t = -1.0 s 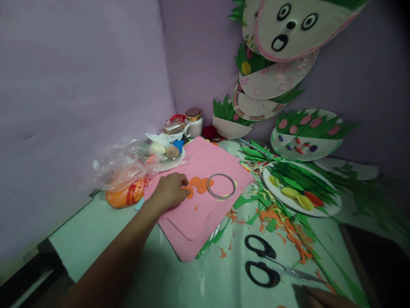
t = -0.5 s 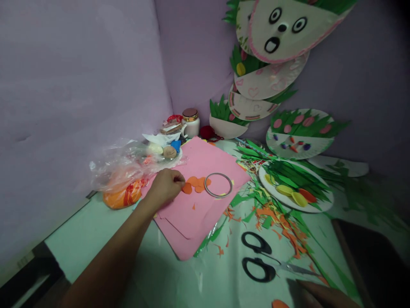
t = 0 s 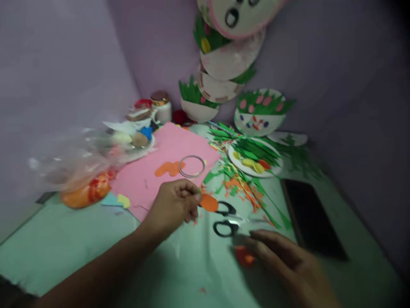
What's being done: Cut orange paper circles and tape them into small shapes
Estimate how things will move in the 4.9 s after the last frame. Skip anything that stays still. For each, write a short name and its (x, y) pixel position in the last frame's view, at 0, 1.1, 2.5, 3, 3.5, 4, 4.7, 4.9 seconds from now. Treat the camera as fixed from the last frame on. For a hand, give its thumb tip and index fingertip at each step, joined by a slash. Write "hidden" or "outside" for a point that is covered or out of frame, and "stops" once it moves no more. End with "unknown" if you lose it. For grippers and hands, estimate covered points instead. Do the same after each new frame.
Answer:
flat orange paper circle: (209, 203) (249, 258) stops
orange paper piece: (244, 255) (256, 295) (258, 288) stops
left hand: (200, 195)/(198, 198) (241, 302)/(253, 299) (252, 289)/(253, 302) (252, 287)/(251, 301) (245, 287)/(250, 299) (243, 277)/(243, 277) (244, 278)/(243, 281) (247, 279)/(243, 282)
right hand: (257, 247)/(253, 240) (271, 293)/(260, 286) (279, 300)/(267, 290) (277, 299)/(274, 301) (274, 294)/(272, 297) (275, 289)/(283, 300) outside/(275, 302) outside/(274, 293)

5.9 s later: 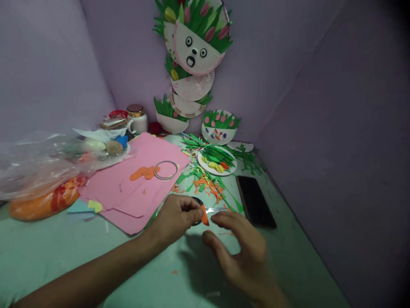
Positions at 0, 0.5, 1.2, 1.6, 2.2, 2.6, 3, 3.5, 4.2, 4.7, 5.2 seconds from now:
black-handled scissors: (209, 210) (209, 210) (209, 210) (209, 210) (209, 210) (206, 208) (206, 193) (214, 208) (218, 215) (218, 214) (215, 215)
orange paper piece: (204, 216) (211, 215) (218, 211) (221, 206) (226, 204) (228, 204) (234, 202) (238, 202) stops
left hand: (207, 212)/(205, 221) (205, 201)/(205, 207) (215, 211)/(213, 218) (209, 210)/(211, 213) (187, 214)/(199, 209) (193, 216)/(200, 213) (198, 205)/(200, 194) (208, 223)/(213, 224) (211, 231)/(220, 230) (211, 229)/(221, 228) (204, 230)/(214, 229)
right hand: (214, 227)/(211, 218) (213, 215)/(215, 212) (214, 212)/(213, 209) (220, 207)/(217, 208) (223, 204)/(225, 206) (226, 204)/(227, 205) (231, 203)/(234, 203) (235, 202)/(238, 202) stops

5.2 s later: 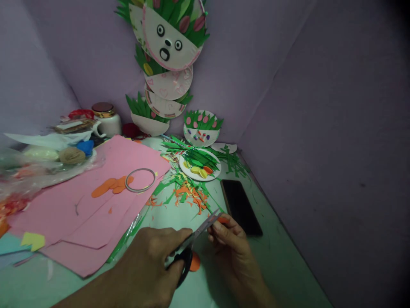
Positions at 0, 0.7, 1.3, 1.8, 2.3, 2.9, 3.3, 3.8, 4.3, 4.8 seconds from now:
black-handled scissors: (195, 234) (193, 234) (192, 234) (186, 225) (189, 232) (192, 238) (191, 238) (191, 237) (174, 224) (175, 223)
orange paper piece: (221, 220) (219, 218) (217, 216) (209, 224) (207, 231) (208, 239) (208, 239) (206, 237) (203, 232) (205, 230)
left hand: (181, 259)/(193, 257) (173, 259)/(185, 260) (173, 256)/(185, 264) (171, 247)/(178, 247) unknown
right hand: (215, 224)/(219, 218) (215, 223)/(215, 217) (216, 217)/(213, 217) (211, 222)/(207, 230) (207, 231)/(201, 238) (208, 235)/(202, 242) (209, 235)/(203, 245) (207, 235)/(204, 246) (202, 231)/(201, 236) (208, 225)/(206, 230)

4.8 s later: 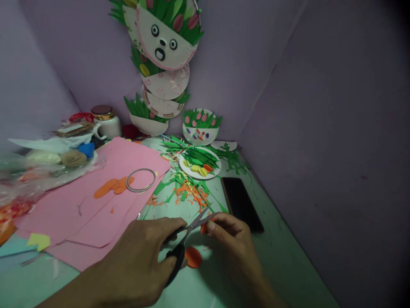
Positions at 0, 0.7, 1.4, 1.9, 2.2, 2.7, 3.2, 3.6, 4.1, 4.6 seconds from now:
orange paper piece: (205, 228) (226, 249) (200, 286) stops
thin tape roll: (140, 180) (140, 180) (140, 180) (140, 180) (140, 180) (145, 178) (167, 181) (165, 187) (167, 187) (161, 192)
right hand: (207, 223)/(206, 227) (230, 252)/(233, 251) (219, 279)/(205, 273) (224, 260)/(214, 257) (222, 259)/(215, 254) (217, 249)/(215, 244) (168, 197)/(178, 170) (165, 200)/(168, 186) (168, 195)/(168, 186) (167, 197)/(164, 202)

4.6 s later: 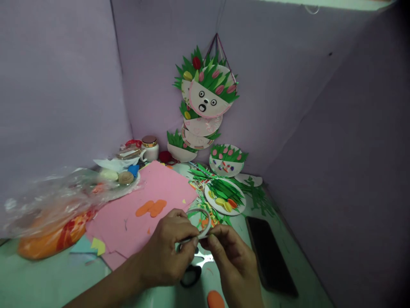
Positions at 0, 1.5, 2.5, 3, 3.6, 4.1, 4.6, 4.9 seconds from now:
orange paper piece: outside outside outside (220, 304) (220, 299) outside outside outside
thin tape roll: (197, 225) (170, 202) stops
left hand: (195, 237)/(196, 252) outside outside (210, 296)/(215, 302) (212, 290)/(215, 296) outside outside outside
right hand: (210, 236)/(207, 240) outside outside/(245, 300) (235, 301)/(238, 273) (238, 304)/(244, 275) outside outside outside

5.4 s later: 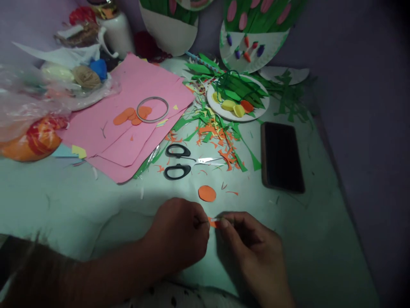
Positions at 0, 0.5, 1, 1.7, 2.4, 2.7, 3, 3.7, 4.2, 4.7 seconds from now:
small white tape strip: (215, 221) (226, 221) (246, 238) (231, 233) (222, 224) stops
left hand: (203, 222)/(203, 235) (207, 225)/(210, 226) (194, 225)/(216, 224) (211, 226)/(218, 230) (215, 222)/(209, 238) (212, 223)/(206, 237) (214, 224)/(207, 237) (211, 224)/(206, 234) stops
right hand: (222, 220)/(220, 224) (236, 221)/(236, 223) (256, 237)/(255, 241) (242, 236)/(241, 239) (230, 222)/(226, 227) (230, 222)/(225, 228) (229, 222)/(224, 228) (235, 224)/(228, 222) (234, 224)/(229, 224) (235, 224)/(230, 225)

